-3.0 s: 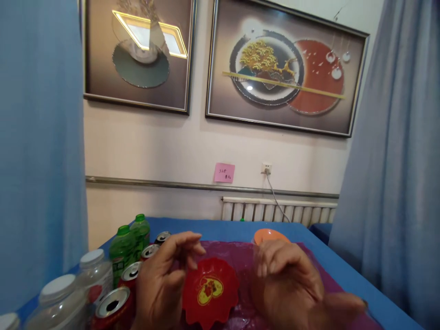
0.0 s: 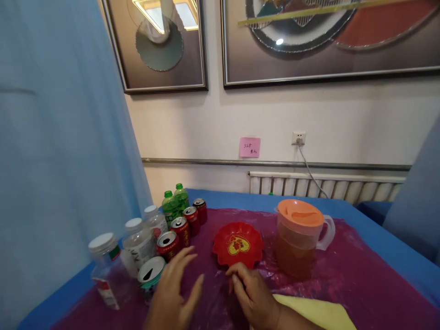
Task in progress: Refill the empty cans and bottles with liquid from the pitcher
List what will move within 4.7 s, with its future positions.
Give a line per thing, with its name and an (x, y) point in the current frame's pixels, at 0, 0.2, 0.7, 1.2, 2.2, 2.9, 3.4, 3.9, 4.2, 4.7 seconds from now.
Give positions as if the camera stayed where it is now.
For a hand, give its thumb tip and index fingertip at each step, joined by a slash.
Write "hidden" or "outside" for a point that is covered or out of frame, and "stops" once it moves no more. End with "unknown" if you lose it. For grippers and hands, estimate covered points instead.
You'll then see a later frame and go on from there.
green open can: (152, 279) (152, 279) (154, 277) (229, 252) (247, 241) (237, 230) (236, 228) (234, 228) (234, 229) (234, 233)
clear pitcher with orange lid: (298, 239) (298, 239) (298, 239) (298, 239) (298, 239) (298, 239) (298, 239) (298, 239) (294, 231) (279, 200)
folded yellow cloth: (313, 315) (313, 315) (313, 315) (313, 315) (313, 315) (305, 328) outside (311, 304) stops
left hand: (199, 278)/(197, 258) (167, 280)/(157, 259) (165, 271)/(144, 258) unknown
right hand: (233, 278)/(226, 280) (232, 282)/(225, 284) (233, 284)/(224, 282) (231, 281)/(245, 241) (246, 256)/(254, 229) (340, 309)/(333, 297) (363, 310)/(359, 296) (329, 207)/(322, 211) (324, 210)/(324, 224) (312, 178)/(314, 195)

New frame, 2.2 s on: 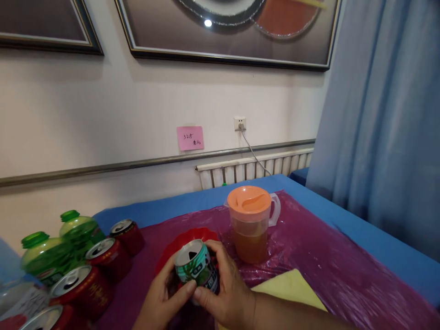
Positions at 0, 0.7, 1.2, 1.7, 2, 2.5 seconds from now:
green open can: (197, 270) (178, 261) (175, 260) (172, 261) (171, 261) (173, 265)
clear pitcher with orange lid: (250, 224) (250, 224) (250, 224) (250, 224) (249, 227) (226, 202)
folded yellow cloth: (278, 298) (274, 321) (296, 314) (277, 302) stops
left hand: (193, 279)/(191, 251) (187, 260)/(174, 243) (185, 259)/(172, 243) (184, 259)/(169, 245) (183, 261)/(168, 246) (186, 267)/(170, 246)
right hand: (195, 295)/(202, 250) (298, 286)/(291, 277) (313, 277)/(308, 264) (274, 192)/(270, 197) (271, 195)/(273, 209) (254, 167)/(260, 184)

